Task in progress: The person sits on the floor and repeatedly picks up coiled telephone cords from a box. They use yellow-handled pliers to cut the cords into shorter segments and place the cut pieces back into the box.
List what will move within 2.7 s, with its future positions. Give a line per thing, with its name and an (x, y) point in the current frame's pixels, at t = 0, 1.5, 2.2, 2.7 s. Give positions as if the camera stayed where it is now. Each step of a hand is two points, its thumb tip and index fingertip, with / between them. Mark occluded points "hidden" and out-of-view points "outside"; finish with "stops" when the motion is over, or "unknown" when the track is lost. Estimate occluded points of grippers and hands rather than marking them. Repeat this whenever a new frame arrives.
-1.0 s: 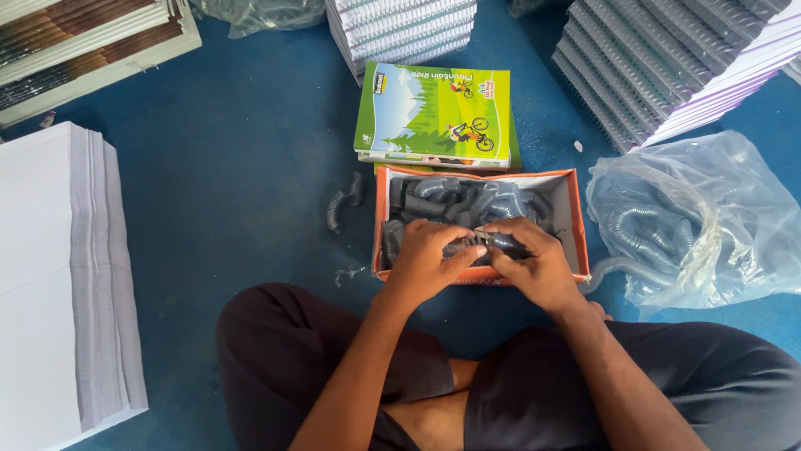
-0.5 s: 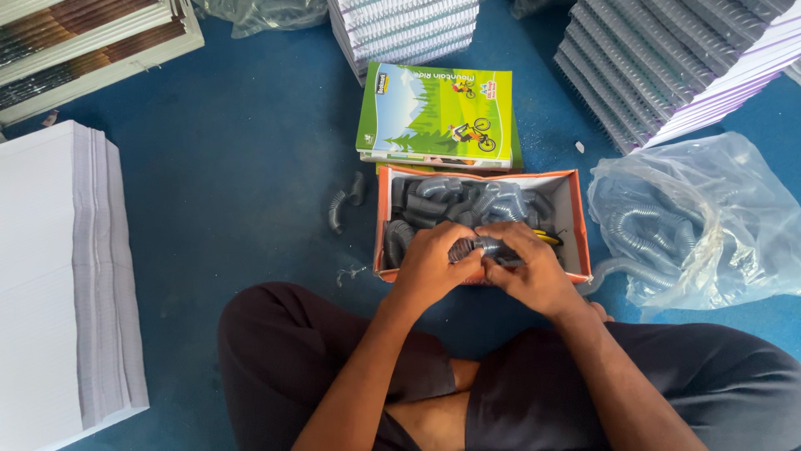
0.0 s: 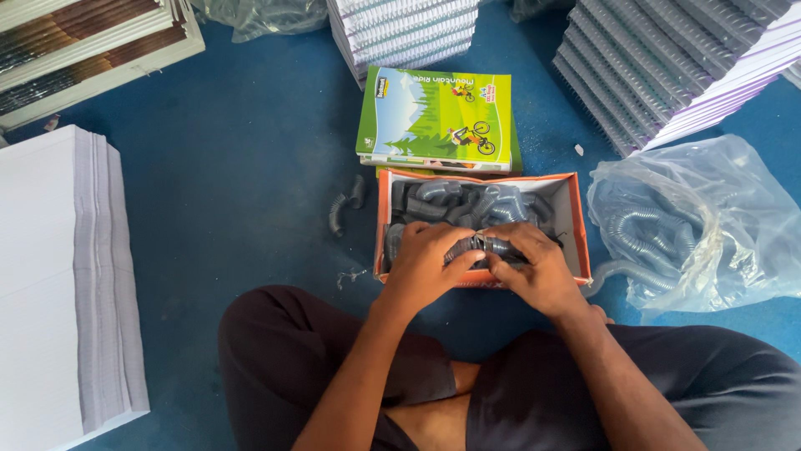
left hand: (481, 257)/(472, 237) (485, 257)/(480, 235) (485, 250)/(476, 215) (483, 253)/(478, 213)

